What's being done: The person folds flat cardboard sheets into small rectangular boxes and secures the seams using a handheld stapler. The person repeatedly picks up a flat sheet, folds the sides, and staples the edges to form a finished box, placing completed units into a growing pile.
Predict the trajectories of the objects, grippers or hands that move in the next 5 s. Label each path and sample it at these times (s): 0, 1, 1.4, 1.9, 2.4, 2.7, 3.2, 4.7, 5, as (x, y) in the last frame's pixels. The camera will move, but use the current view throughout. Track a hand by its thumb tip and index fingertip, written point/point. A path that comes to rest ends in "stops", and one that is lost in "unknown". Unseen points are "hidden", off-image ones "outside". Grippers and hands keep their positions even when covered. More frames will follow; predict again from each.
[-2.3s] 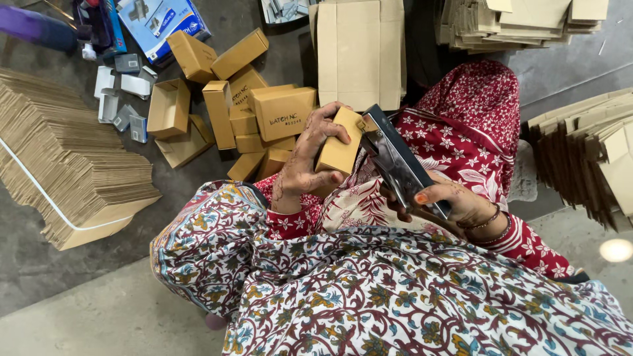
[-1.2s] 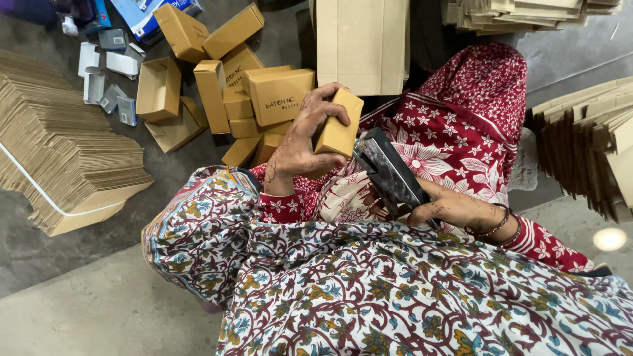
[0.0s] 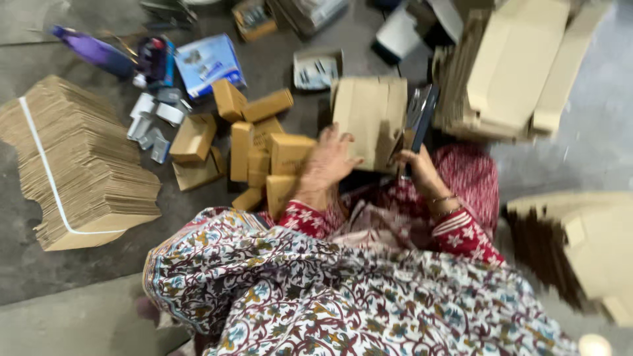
black and chrome stapler: (419, 121) (392, 108) (342, 116) (342, 116) (342, 116) (342, 116) (371, 126) (380, 201) (377, 206)
brown cardboard box blank: (369, 121) (343, 117) (372, 161) (364, 191) (369, 203) (365, 209) (335, 192) (340, 184) (343, 185)
left hand: (361, 159)/(349, 135) (327, 133)/(326, 127) (348, 171)/(350, 163) (336, 160)/(348, 161) (345, 163)/(359, 153) (350, 173)/(366, 159) (301, 163)/(331, 150) (351, 220)/(352, 178) (353, 218)/(354, 178)
right hand: (397, 152)/(392, 143) (391, 137)/(411, 110) (407, 128)/(405, 114) (400, 162)/(394, 153) (375, 167)/(381, 161) (368, 169)/(372, 165) (376, 155)/(396, 122) (402, 243)/(381, 232) (388, 247)/(375, 233)

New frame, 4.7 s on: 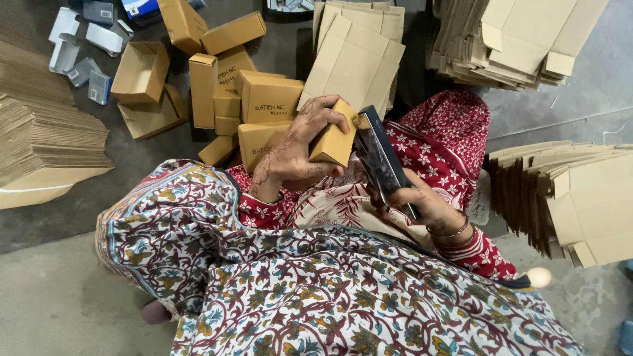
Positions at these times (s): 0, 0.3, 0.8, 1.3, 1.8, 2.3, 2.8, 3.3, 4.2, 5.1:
black and chrome stapler: (383, 158) (375, 163) (381, 186) (380, 187) (382, 186) (376, 46) (377, 59) (377, 59) (377, 59) (399, 90)
brown cardboard box blank: (334, 136) (335, 137) (338, 132) (344, 138) (346, 135) (335, 94) (373, 125) (369, 142) (368, 162) (322, 130)
left hand: (342, 177)/(344, 128) (343, 174)/(346, 127) (347, 168)/(347, 121) (348, 177)/(354, 131) (349, 173)/(359, 120) (324, 147)/(258, 54) (347, 131)/(347, 85) (353, 118)/(364, 102) (355, 114)/(379, 115) (302, 150)/(320, 106)
right hand: (394, 200)/(371, 187) (377, 203)/(363, 188) (393, 230)/(367, 201) (389, 233)/(370, 209) (385, 226)/(375, 212) (379, 81)/(393, 57) (408, 105)/(403, 101) (425, 112)/(396, 106) (378, 120)/(385, 114) (417, 123)/(384, 116)

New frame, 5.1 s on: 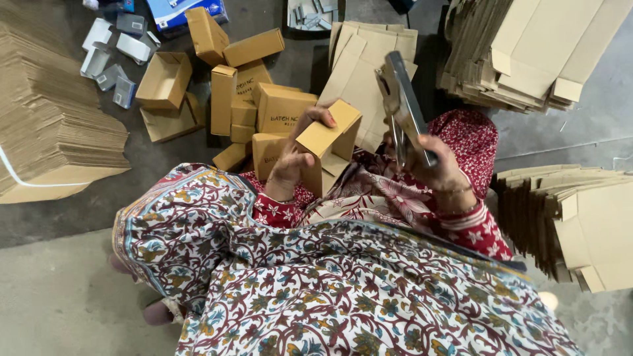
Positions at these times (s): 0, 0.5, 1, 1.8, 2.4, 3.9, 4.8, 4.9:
black and chrome stapler: (405, 109) (395, 188) (398, 184) (383, 202) (379, 202) hidden (383, 77) (383, 77)
brown cardboard box blank: (329, 143) (342, 151) (346, 160) (350, 156) (355, 156) (258, 156) stops
brown cardboard box blank: (364, 84) (364, 84) (364, 84) (364, 84) (364, 84) (359, 113) (364, 172) (363, 174)
left hand: (310, 161)/(328, 121) (331, 186)/(347, 142) (344, 202)/(356, 155) (349, 195)/(359, 149) (359, 191)/(368, 147) (329, 120)/(321, 96) (353, 120)/(356, 106) (354, 120)/(361, 111)
right hand: (420, 141)/(390, 132) (416, 233)/(382, 203) (409, 228)/(383, 197) (391, 246)/(376, 204) (376, 244)/(369, 225) (416, 71)/(404, 62) (366, 130)/(377, 108) (364, 128)/(375, 113)

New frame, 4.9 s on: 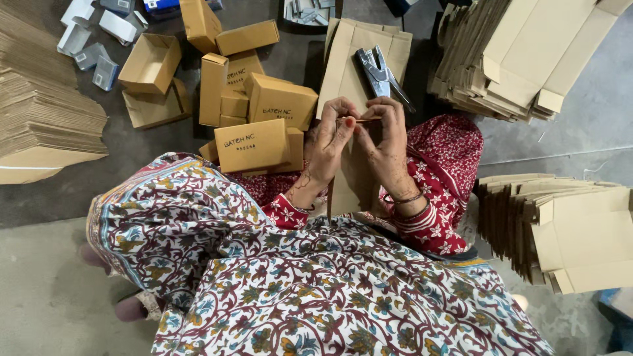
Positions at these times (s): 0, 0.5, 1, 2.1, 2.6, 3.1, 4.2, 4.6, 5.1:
black and chrome stapler: (379, 75) (379, 75) (379, 81) (396, 145) (366, 75) (373, 72) stops
brown cardboard box blank: (354, 170) (348, 170) (324, 145) (309, 140) (321, 155) (351, 172) (339, 204) (339, 186) (344, 166)
left hand: (348, 116)/(355, 107) (324, 118)/(356, 111) (292, 122)/(325, 94) (272, 133)/(306, 99) (280, 123)/(318, 96) (322, 152)/(360, 116) (327, 167)/(370, 138) (327, 144)/(370, 123) (327, 121)/(367, 111)
right hand: (357, 125)/(369, 110) (370, 114)/(367, 104) (377, 109)/(390, 95) (387, 184)/(388, 152) (368, 103)/(387, 68) (381, 115)/(381, 95) (386, 148)/(382, 134) (388, 129)/(384, 114) (385, 118)/(380, 106)

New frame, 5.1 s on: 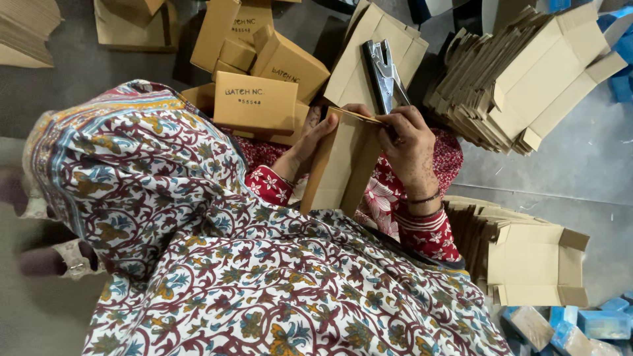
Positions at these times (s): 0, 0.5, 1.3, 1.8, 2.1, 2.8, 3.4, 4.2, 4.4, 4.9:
black and chrome stapler: (384, 75) (385, 70) (395, 165) (402, 162) (388, 164) (384, 176) (401, 95) (425, 61) stops
brown cardboard box blank: (342, 161) (344, 139) (358, 114) (361, 120) (361, 126) (367, 122) (367, 68) (402, 109) (399, 131) (394, 141)
left hand: (335, 116)/(367, 115) (329, 101)/(362, 99) (351, 145)/(370, 101) (355, 163)/(374, 114) (352, 167)/(377, 121) (366, 155)/(382, 118) (350, 111)/(354, 26) (360, 98)/(358, 35) (386, 125)/(413, 69) (365, 118)/(405, 105)
right hand: (380, 127)/(380, 114) (375, 107)/(404, 75) (396, 210)/(362, 175) (395, 204)/(368, 172) (369, 201)/(355, 181) (370, 223)/(363, 190) (374, 128)/(399, 100) (435, 111)/(438, 102) (415, 130)/(420, 117) (437, 125)/(413, 109)

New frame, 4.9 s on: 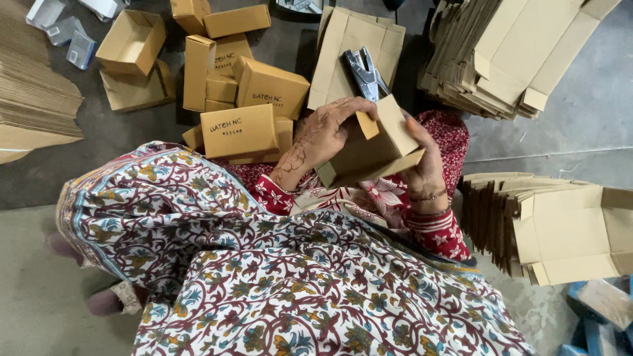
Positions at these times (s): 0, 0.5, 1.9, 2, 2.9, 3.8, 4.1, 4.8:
black and chrome stapler: (365, 74) (365, 74) (362, 81) (371, 94) (377, 165) (361, 186) (357, 182) (405, 87)
brown cardboard box blank: (374, 143) (368, 132) (316, 131) (309, 128) (318, 134) (327, 140) (326, 140) (230, 78)
left hand: (340, 128)/(372, 108) (341, 121)/(355, 97) (286, 107)/(315, 89) (286, 115)/(310, 89) (318, 162)/(333, 122) (327, 166)/(340, 129) (333, 165)/(347, 129) (328, 94)/(322, 58)
right hand: (413, 119)/(390, 107) (375, 133)/(372, 115) (359, 112)/(373, 93) (376, 112)/(365, 106) (386, 201)/(359, 175) (369, 232)/(351, 197) (350, 220)/(345, 213) (386, 113)/(387, 105)

